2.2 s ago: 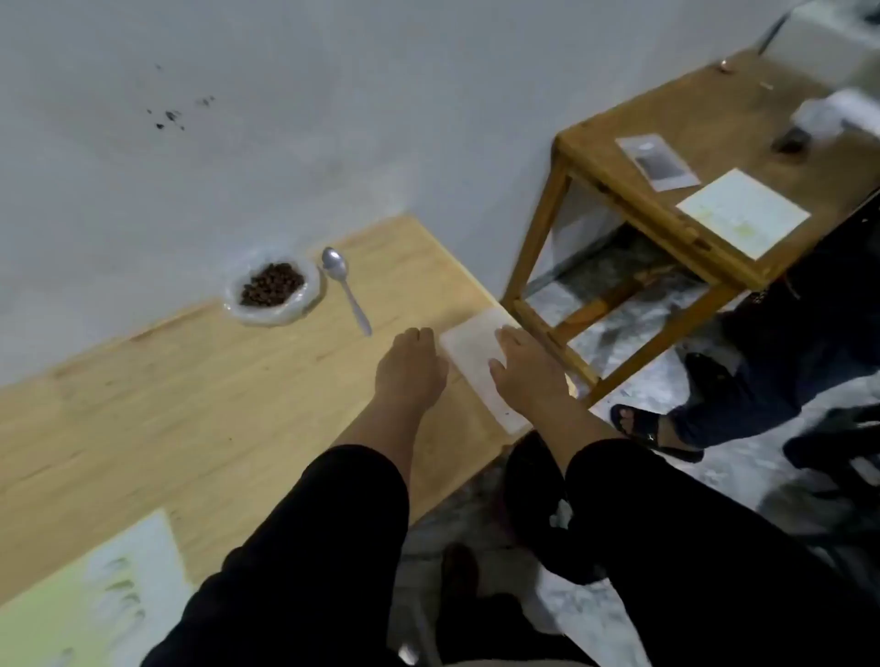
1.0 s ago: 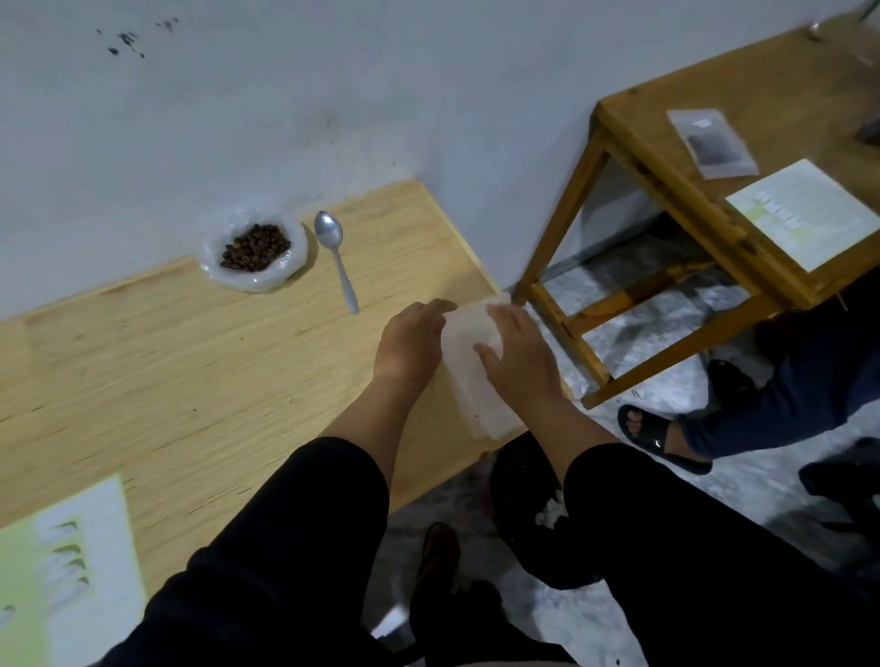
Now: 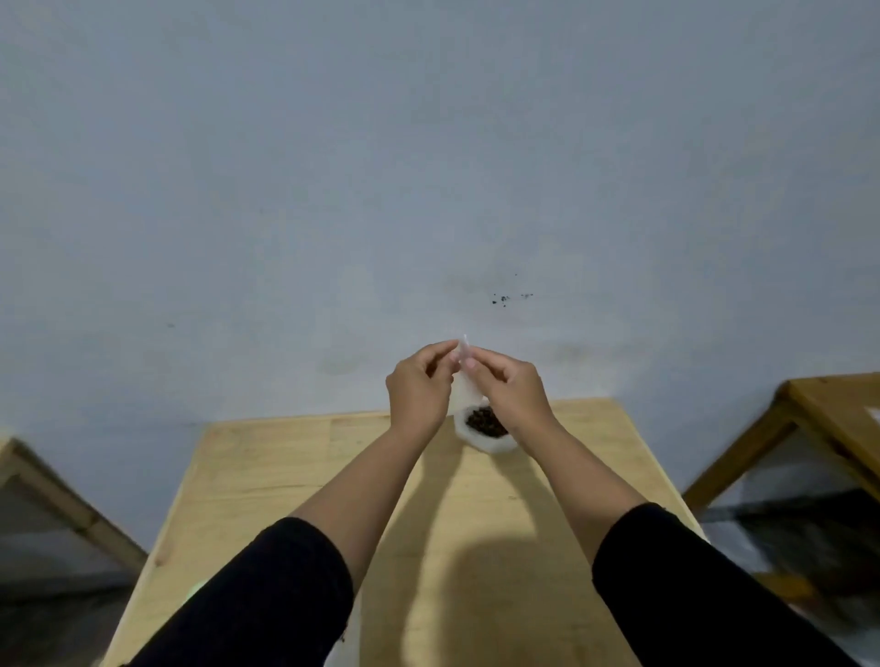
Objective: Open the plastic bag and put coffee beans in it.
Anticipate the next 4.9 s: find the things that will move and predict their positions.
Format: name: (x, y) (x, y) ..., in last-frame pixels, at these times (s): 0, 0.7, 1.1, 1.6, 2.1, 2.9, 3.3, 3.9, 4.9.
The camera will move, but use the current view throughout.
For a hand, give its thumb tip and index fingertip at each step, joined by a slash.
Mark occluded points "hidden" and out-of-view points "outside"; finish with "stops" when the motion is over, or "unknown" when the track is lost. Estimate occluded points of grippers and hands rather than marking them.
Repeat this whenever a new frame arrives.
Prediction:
clear plastic zip bag: (463, 378) (451, 369) (463, 369) (449, 383) (431, 400) (457, 425) (457, 430) (448, 437) (449, 438)
metal spoon: (544, 432) (544, 432) (544, 432) (544, 432) (544, 432) (544, 432) (536, 441) (562, 431) (530, 420)
left hand: (455, 351)/(464, 345) (445, 348)/(445, 341) (453, 355)/(457, 349) (432, 369)/(432, 360) (451, 417)/(416, 354) (478, 431)/(429, 393) (476, 432)/(425, 398) (470, 439)/(423, 396) (479, 441)/(436, 399)
right hand: (466, 358)/(456, 348) (462, 357)/(450, 348) (473, 363)/(457, 355) (464, 371)/(445, 360) (452, 385)/(432, 373) (557, 455)/(556, 445) (547, 462)/(540, 450) (562, 434)/(559, 440) (553, 413)/(535, 415)

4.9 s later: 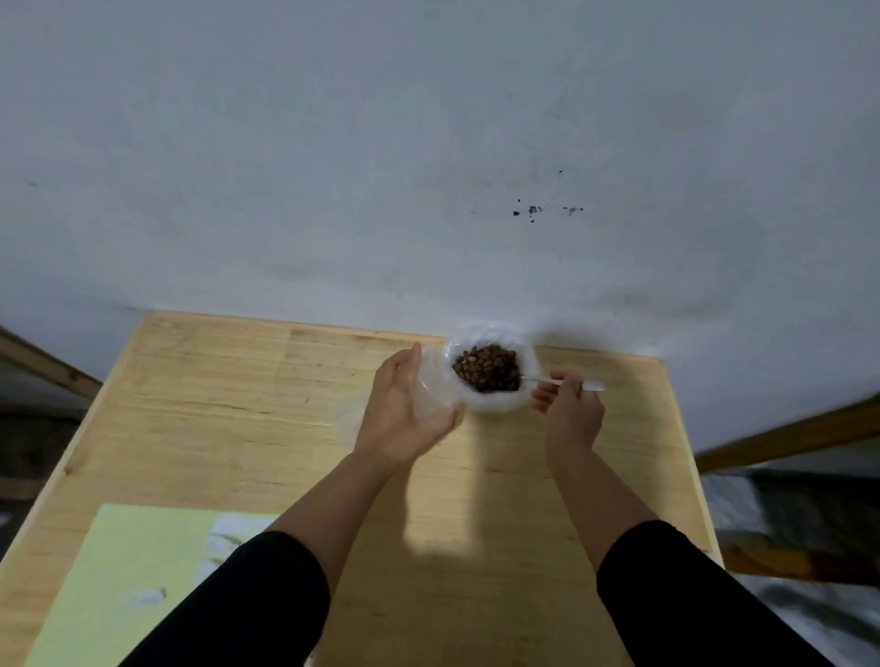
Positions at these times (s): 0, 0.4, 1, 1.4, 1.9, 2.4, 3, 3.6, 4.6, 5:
clear plastic zip bag: (419, 396) (447, 388) (441, 390) (438, 392) (448, 391) (441, 388) (450, 385) (449, 370) (469, 386) (459, 406)
metal spoon: (540, 380) (569, 361) (557, 367) (550, 377) (542, 344) (525, 375) (531, 348) (519, 372) (583, 401) (580, 400)
left hand: (460, 405)/(416, 337) (478, 401)/(436, 334) (475, 399)/(425, 333) (469, 403)/(419, 339) (480, 401)/(432, 333) (477, 403)/(430, 337) (479, 393)/(433, 329) (475, 377)/(426, 320) (494, 398)/(440, 331) (497, 417)/(442, 330)
right hand: (572, 380)/(547, 378) (599, 362)/(577, 363) (590, 347)/(567, 354) (574, 377)/(556, 374) (576, 326)/(550, 336) (549, 371)/(531, 373) (562, 333)/(539, 343) (547, 400)/(538, 387) (580, 431)/(576, 419) (533, 385)/(521, 387)

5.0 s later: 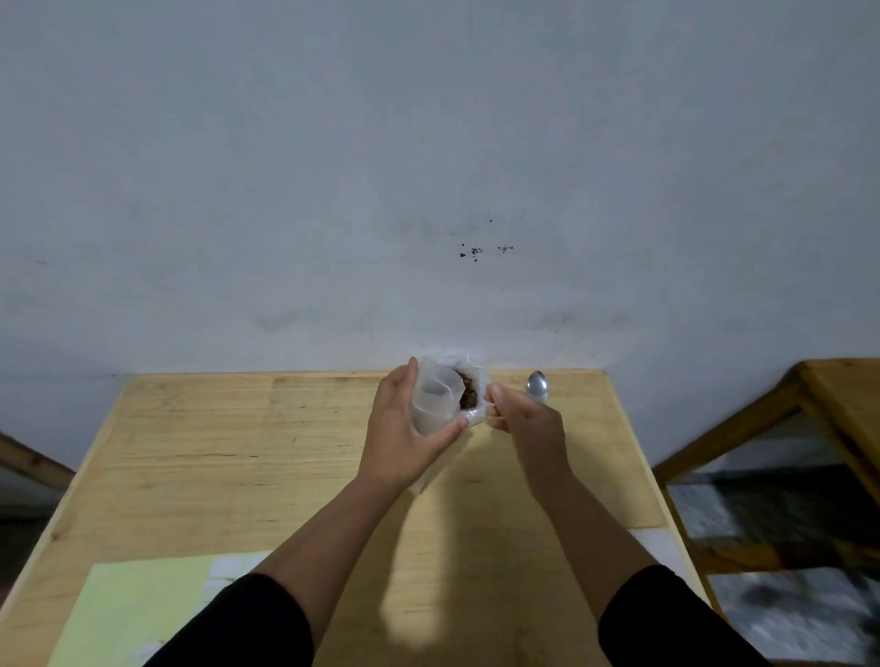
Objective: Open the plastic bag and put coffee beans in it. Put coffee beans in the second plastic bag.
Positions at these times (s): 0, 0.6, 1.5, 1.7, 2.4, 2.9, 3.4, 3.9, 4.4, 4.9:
clear plastic zip bag: (433, 406) (355, 469) (313, 494) (308, 498) (328, 601) (336, 632) (344, 621) stops
clear plastic zip bag: (660, 553) (660, 553) (660, 553) (660, 553) (660, 553) (660, 553) (660, 553) (660, 553) (660, 553) (643, 603)
left hand: (467, 418)/(413, 352) (363, 377)/(348, 331) (332, 394)/(336, 389) (341, 399)/(340, 395) (324, 521)/(326, 504) (329, 576)/(341, 551) (382, 546)/(381, 542) (575, 553)/(578, 525) (604, 549)/(602, 523) (613, 549)/(621, 532)
right hand: (493, 389)/(484, 393) (405, 374)/(398, 381) (358, 404)/(359, 394) (347, 411)/(354, 404) (368, 534)/(363, 526) (365, 582)/(366, 568) (432, 576)/(441, 541) (640, 587)/(656, 550) (635, 600)/(652, 560) (638, 594)/(652, 556)

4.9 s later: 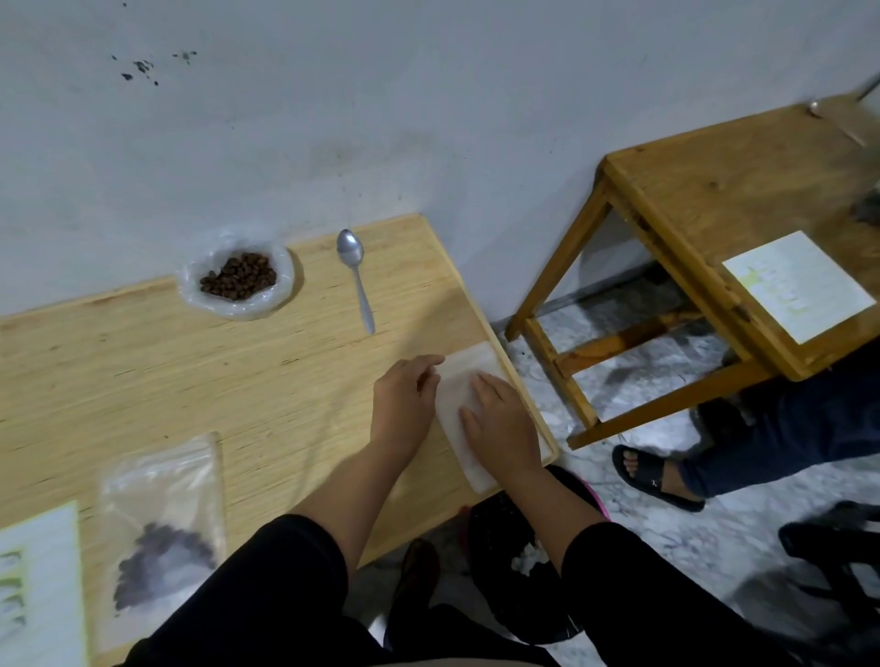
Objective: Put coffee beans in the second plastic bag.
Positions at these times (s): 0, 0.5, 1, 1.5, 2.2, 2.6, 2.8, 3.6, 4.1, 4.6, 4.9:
clear plastic zip bag: (467, 410) (394, 344) (124, 305) outside outside outside outside (128, 325) (152, 301) (129, 318) (123, 321)
metal spoon: (357, 278) (357, 278) (357, 278) (357, 278) (357, 278) (357, 278) (357, 278) (357, 278) (349, 264) (351, 271) (293, 235)
left hand: (431, 374)/(438, 357) (362, 281)/(358, 261) (152, 266)/(163, 257) (57, 315)/(50, 305) outside (44, 420)/outside (71, 427)/outside (215, 366)/(141, 262) (218, 315)/(133, 261) (197, 318)/(95, 271) (193, 314)/(97, 270)
right hand: (465, 404)/(476, 369) (436, 289)/(434, 286) (175, 280)/(171, 268) (76, 321)/(66, 320) (95, 319)/(58, 311) (55, 333)/(33, 313) (39, 348)/(9, 336) (197, 304)/(165, 301) (342, 289)/(342, 279) (360, 290)/(361, 290) (301, 250)/(295, 248)

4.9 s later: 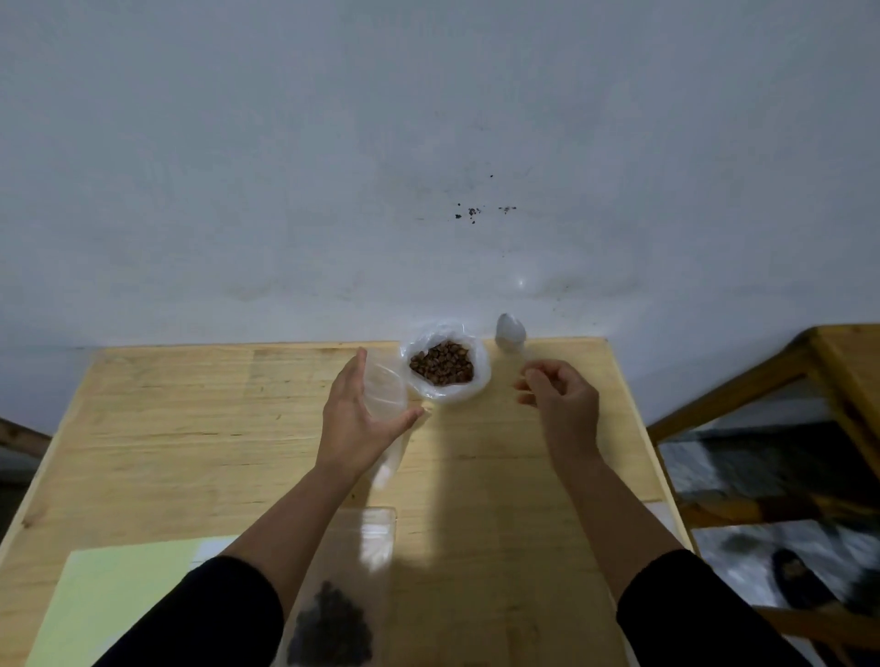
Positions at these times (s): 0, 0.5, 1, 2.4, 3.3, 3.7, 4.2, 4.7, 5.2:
clear plastic zip bag: (386, 406) (391, 407) (404, 405) (406, 403) (417, 391) (408, 394) (401, 394) (408, 395) (418, 390)
metal spoon: (521, 355) (483, 373) (493, 366) (476, 367) (487, 347) (484, 365) (486, 365) (479, 358) (478, 392)
left hand: (426, 406)/(361, 343) (428, 417)/(374, 348) (441, 421)/(388, 351) (446, 411)/(384, 351) (453, 395)/(395, 336) (443, 401)/(384, 343) (435, 404)/(376, 345) (440, 401)/(385, 340) (452, 405)/(399, 336)
right hand: (530, 374)/(525, 370) (513, 362)/(497, 369) (519, 363)/(509, 368) (495, 364)/(485, 366) (531, 337)/(511, 343) (521, 348)/(502, 363) (510, 361)/(498, 362) (524, 345)/(501, 351) (512, 425)/(505, 419)

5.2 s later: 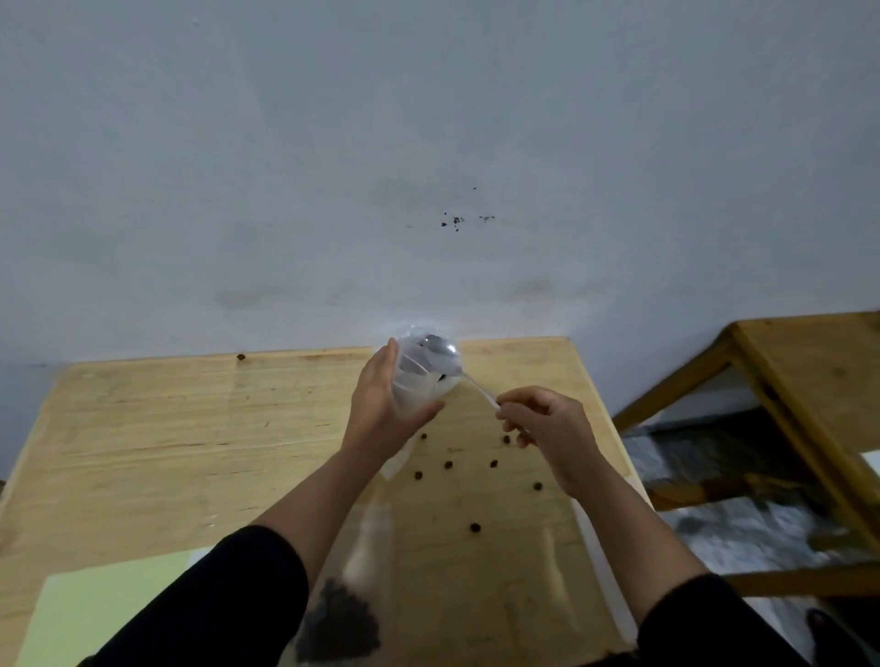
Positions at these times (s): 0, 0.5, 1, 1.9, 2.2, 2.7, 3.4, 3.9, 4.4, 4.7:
clear plastic zip bag: (413, 385) (434, 389) (449, 385) (394, 406) (383, 465) (346, 461) (339, 498) (336, 584) (344, 584) (347, 592)
metal spoon: (470, 381) (527, 386) (522, 375) stops
left hand: (446, 396)/(391, 335) (468, 394)/(408, 338) (489, 390)/(423, 338) (356, 361)/(328, 327) (336, 399)/(339, 385) (308, 400)/(316, 397) (332, 421)/(332, 420) (324, 527)/(320, 500) (334, 571)/(335, 520) (340, 539)/(343, 525)
right hand: (503, 408)/(496, 403) (536, 407)/(535, 402) (527, 378)/(527, 384) (437, 363)/(432, 349) (421, 378)/(431, 383) (386, 393)/(380, 392) (341, 426)/(344, 417) (361, 524)/(356, 521) (357, 554)/(358, 538) (358, 554)/(366, 535)

